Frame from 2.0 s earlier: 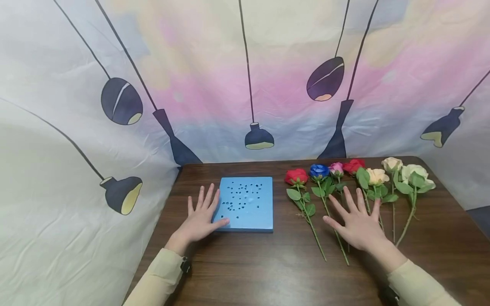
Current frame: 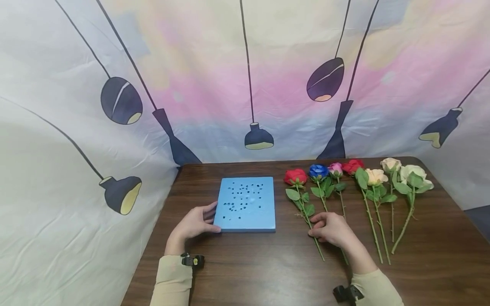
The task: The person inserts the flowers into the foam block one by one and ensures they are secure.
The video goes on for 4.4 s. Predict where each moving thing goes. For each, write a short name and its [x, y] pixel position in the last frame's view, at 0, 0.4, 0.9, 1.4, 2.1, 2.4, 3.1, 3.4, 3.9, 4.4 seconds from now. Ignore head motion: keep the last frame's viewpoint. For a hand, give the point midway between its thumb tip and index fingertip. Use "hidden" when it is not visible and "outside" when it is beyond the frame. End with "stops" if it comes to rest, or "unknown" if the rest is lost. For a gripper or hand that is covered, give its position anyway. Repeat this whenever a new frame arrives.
red rose: [303, 201] [303, 202] [301, 193] [292, 174] [264, 155] [259, 145] [252, 142] stops
right hand: [305, 229] [306, 230] [299, 222] [285, 206] [257, 183] [250, 175] [241, 169] [239, 168] stops

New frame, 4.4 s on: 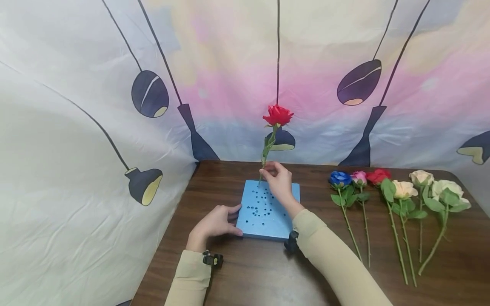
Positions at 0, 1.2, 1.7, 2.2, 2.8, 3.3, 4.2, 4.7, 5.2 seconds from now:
red rose: [269, 144] [266, 144] [265, 144] [265, 146] [267, 147] [277, 146] [296, 157] stops

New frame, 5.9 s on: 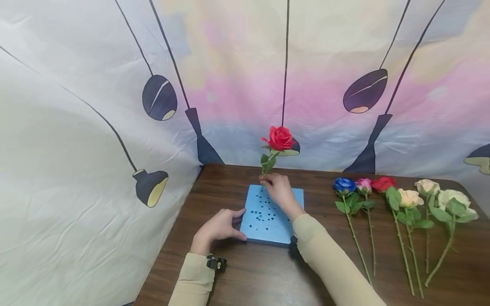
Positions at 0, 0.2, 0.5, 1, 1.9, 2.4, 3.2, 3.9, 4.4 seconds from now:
red rose: [271, 158] [271, 157] [267, 156] [269, 158] [288, 159] stops
right hand: [255, 181] [254, 180] [253, 180] [254, 181] [257, 181] [262, 184] [302, 193] [343, 212] [355, 225]

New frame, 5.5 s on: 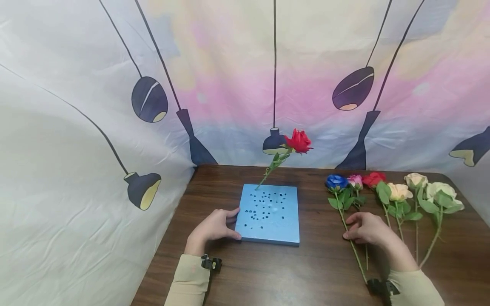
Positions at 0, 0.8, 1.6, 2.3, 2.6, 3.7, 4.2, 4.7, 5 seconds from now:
blue rose: [344, 220] [343, 220] [341, 209] [330, 179] [324, 169] [298, 151] [289, 136] stops
right hand: [341, 231] [340, 233] [338, 220] [325, 198] [317, 191] [289, 177] [279, 173] [272, 173] [272, 173]

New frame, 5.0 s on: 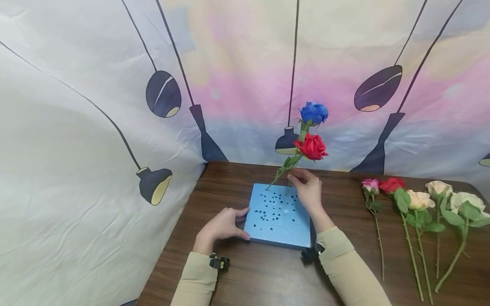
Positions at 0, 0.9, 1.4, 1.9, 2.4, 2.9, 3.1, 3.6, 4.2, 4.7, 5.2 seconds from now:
right hand: [284, 173] [285, 176] [285, 177] [286, 176] [287, 175] [288, 175] [288, 175] [293, 178] [308, 181] [332, 191] [358, 210]

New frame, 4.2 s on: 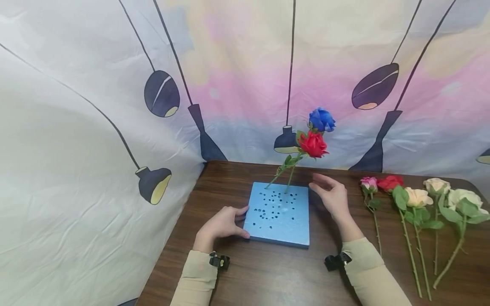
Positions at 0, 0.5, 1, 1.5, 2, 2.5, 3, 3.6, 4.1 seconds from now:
right hand: [307, 180] [331, 189] [357, 208] [373, 222] [377, 229] [375, 234] [373, 238] stops

